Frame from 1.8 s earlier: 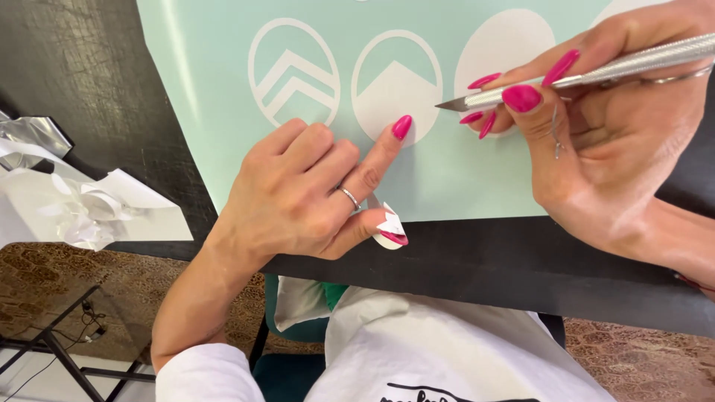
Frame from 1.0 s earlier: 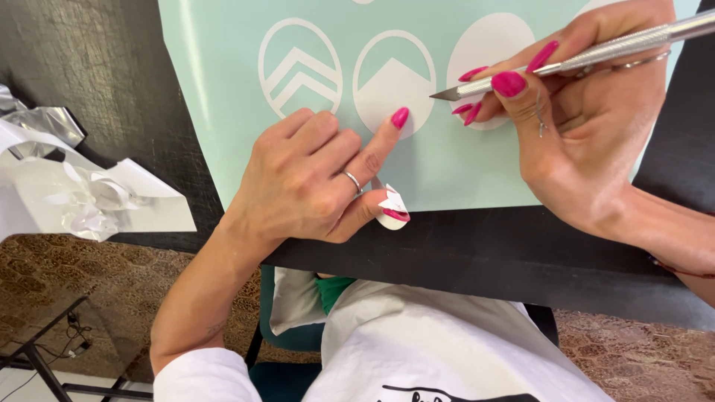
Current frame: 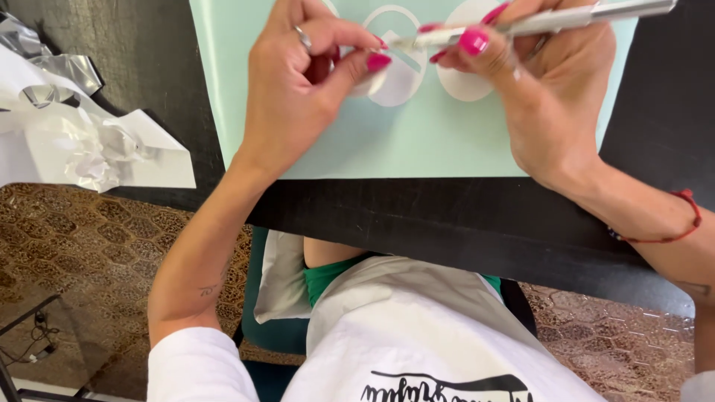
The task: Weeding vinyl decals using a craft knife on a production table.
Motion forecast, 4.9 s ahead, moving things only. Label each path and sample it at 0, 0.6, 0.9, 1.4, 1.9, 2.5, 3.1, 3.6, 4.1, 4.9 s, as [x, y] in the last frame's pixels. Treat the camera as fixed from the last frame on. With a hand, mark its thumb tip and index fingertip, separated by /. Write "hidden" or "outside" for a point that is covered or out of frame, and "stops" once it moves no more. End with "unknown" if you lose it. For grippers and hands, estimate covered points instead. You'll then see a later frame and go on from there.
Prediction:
silver craft knife: [531, 23] [516, 42] [526, 34] [520, 29] [523, 27] [546, 25] [544, 25] [545, 24] [530, 32] outside
bunch of white vinyl scraps: [374, 76] [356, 161] [377, 187] [394, 177] [396, 179] [412, 157] [398, 159] [404, 157] [373, 147] [342, 122]
left hand: [378, 47]/[378, 43] [362, 148]/[362, 155] [383, 168]/[391, 108] [389, 170]/[395, 104] [390, 170]/[397, 102] [412, 146]/[409, 74] [397, 148]/[398, 78] [401, 145]/[402, 75] [375, 132]/[388, 75] [351, 101]/[356, 110]
right hand: [468, 31]/[486, 30] [465, 38]/[466, 70] [485, 27]/[486, 57] [473, 38]/[531, 18] [469, 38]/[524, 23] [466, 37]/[527, 26] [470, 38]/[527, 26] [467, 38]/[522, 29] [455, 57]/[490, 58] unknown

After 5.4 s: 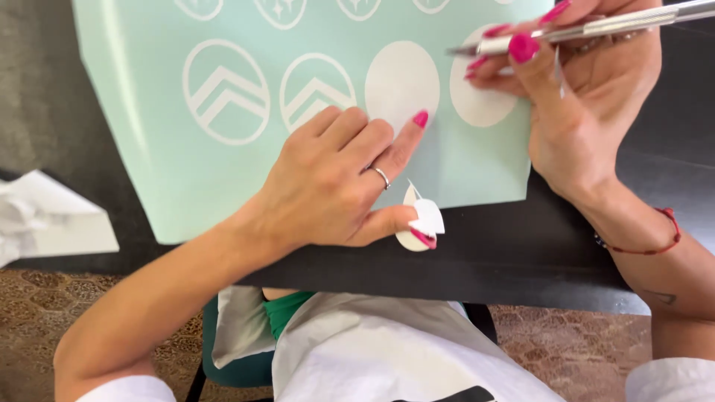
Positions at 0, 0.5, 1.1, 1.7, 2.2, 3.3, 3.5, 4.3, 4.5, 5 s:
silver craft knife: [581, 29] [547, 51] [549, 50] [539, 61] [550, 56] [538, 73] [534, 72] [543, 74] [533, 82] [524, 85]
bunch of white vinyl scraps: [422, 222] [417, 202] [417, 203] [418, 199] [432, 176] [381, 85] stops
left hand: [418, 219]/[421, 125] [415, 208]/[417, 105] [415, 207]/[416, 106] [416, 201]/[416, 109] [391, 157]/[391, 95] [385, 61]/[372, 67] [384, 61]/[373, 72] [382, 62]/[372, 75] [373, 64]/[363, 72] [378, 63]/[369, 78]
right hand: [518, 33]/[552, 22] [492, 54]/[552, 38] [498, 51]/[551, 38] [493, 60]/[541, 55] [513, 49]/[554, 48] [450, 80]/[487, 76] [445, 80]/[478, 78] [460, 69]/[505, 70] [453, 69]/[494, 79] [426, 78]/[491, 80]

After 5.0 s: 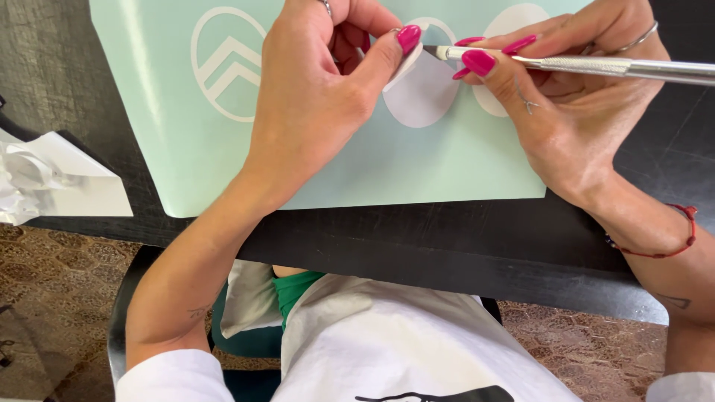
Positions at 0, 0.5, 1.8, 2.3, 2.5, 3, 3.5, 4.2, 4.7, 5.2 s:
silver craft knife: [570, 65] [589, 59] [610, 63] [626, 59] [618, 61] [590, 72] [627, 56] [600, 67] [592, 72] [614, 65]
bunch of white vinyl scraps: [407, 60] [371, 113] [454, 239] [455, 217] [467, 190] [425, 145] [374, 213] [444, 235] [447, 228] [456, 199]
left hand: [407, 32]/[396, 50] [368, 92]/[355, 104] [444, 242]/[431, 124] [447, 213]/[438, 101] [464, 177]/[449, 78] [427, 129]/[428, 66] [366, 191]/[354, 185] [431, 231]/[425, 127] [431, 224]/[431, 125] [445, 191]/[437, 97]
right hand: [458, 54]/[532, 59] [489, 46]/[557, 48] [526, 62]/[594, 53] [526, 61]/[591, 57] [520, 64]/[575, 66] [510, 78]/[559, 71] [532, 58]/[589, 46] [513, 70]/[574, 62] [511, 77]/[577, 68] [510, 74]/[574, 68]

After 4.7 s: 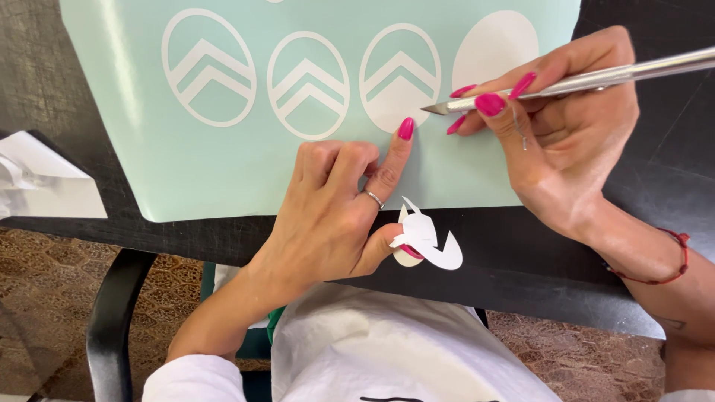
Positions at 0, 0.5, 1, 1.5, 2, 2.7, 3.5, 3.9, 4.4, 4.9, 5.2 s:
silver craft knife: [564, 86] [585, 80] [576, 83] [568, 88] [630, 63] outside outside outside outside outside outside
bunch of white vinyl scraps: [421, 239] [432, 209] [433, 204] [388, 213] [523, 221] [521, 196] [511, 197] [511, 195] [518, 179] [514, 145] [505, 96]
left hand: [404, 235]/[408, 133] [420, 201]/[414, 106] [426, 195]/[419, 104] [388, 192]/[394, 124] [508, 197]/[503, 179] [518, 199]/[525, 97] [504, 187]/[516, 90] [503, 185]/[515, 91] [512, 170]/[527, 77] [521, 128]/[532, 32] [503, 79]/[526, 31]
right hand: [485, 89]/[549, 82] [484, 86]/[547, 81] [477, 91]/[534, 88] [485, 115]/[541, 93] outside [630, 35]/[711, 18] [631, 29]/[709, 19] [629, 30]/[713, 17] [647, 20]/outside [644, 28]/outside [631, 18]/outside

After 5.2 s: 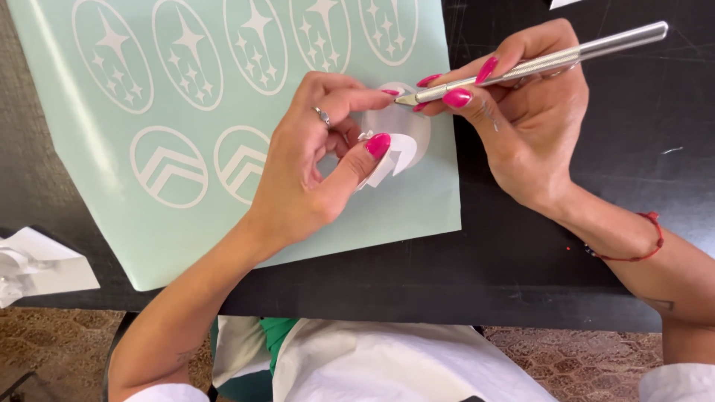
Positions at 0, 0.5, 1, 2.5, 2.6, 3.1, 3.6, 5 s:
silver craft knife: [527, 68] [546, 60] [522, 70] [505, 161] [506, 163] [506, 162] [503, 168] [547, 93]
bunch of white vinyl scraps: [388, 156] [386, 164] [393, 173] [383, 178] [383, 179] [383, 177] [375, 176] [422, 237]
left hand: [381, 144]/[393, 105] [370, 154]/[391, 107] [379, 165]/[401, 104] [375, 161]/[388, 105] [375, 162]/[388, 106] [373, 161]/[387, 103] [365, 160]/[381, 104] [422, 235]/[413, 149]
right hand: [457, 91]/[498, 71] [463, 78]/[512, 55] [457, 85]/[507, 64] [469, 128]/[476, 167] [475, 128]/[476, 172] [477, 133]/[477, 174] [465, 137]/[470, 177] [489, 104]/[534, 88]

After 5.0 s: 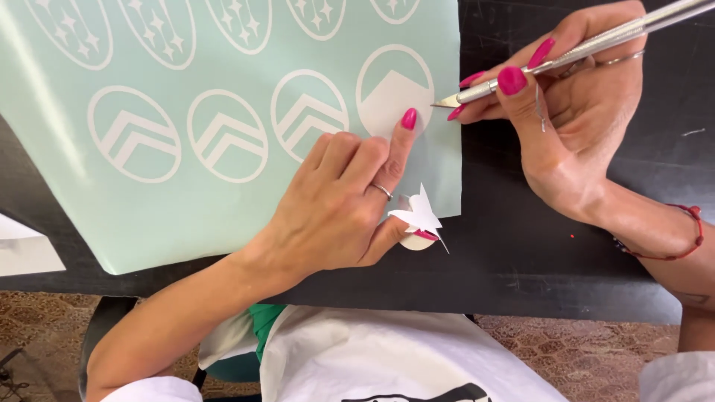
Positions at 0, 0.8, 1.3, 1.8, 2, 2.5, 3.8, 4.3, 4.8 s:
silver craft knife: [573, 55] [565, 57] [566, 57] [580, 59] [568, 64] [567, 60] [564, 54] [573, 73] [541, 86]
bunch of white vinyl scraps: [419, 220] [413, 209] [416, 206] [417, 193] [416, 194] [420, 193] [345, 183] [423, 262] [419, 245]
left hand: [419, 217]/[413, 121] [415, 201]/[411, 117] [417, 204]/[409, 120] [413, 184]/[419, 108] [411, 189]/[418, 118] [411, 185]/[415, 115] [355, 178]/[345, 178] [423, 264]/[419, 156] [426, 248]/[409, 143]
right hand: [504, 67]/[558, 49] [496, 65]/[550, 48] [496, 70]/[540, 56] [504, 68]/[558, 51] [497, 71]/[548, 58] [489, 72]/[542, 57] [481, 79]/[530, 55] [507, 88]/[564, 63] [493, 93]/[541, 73]

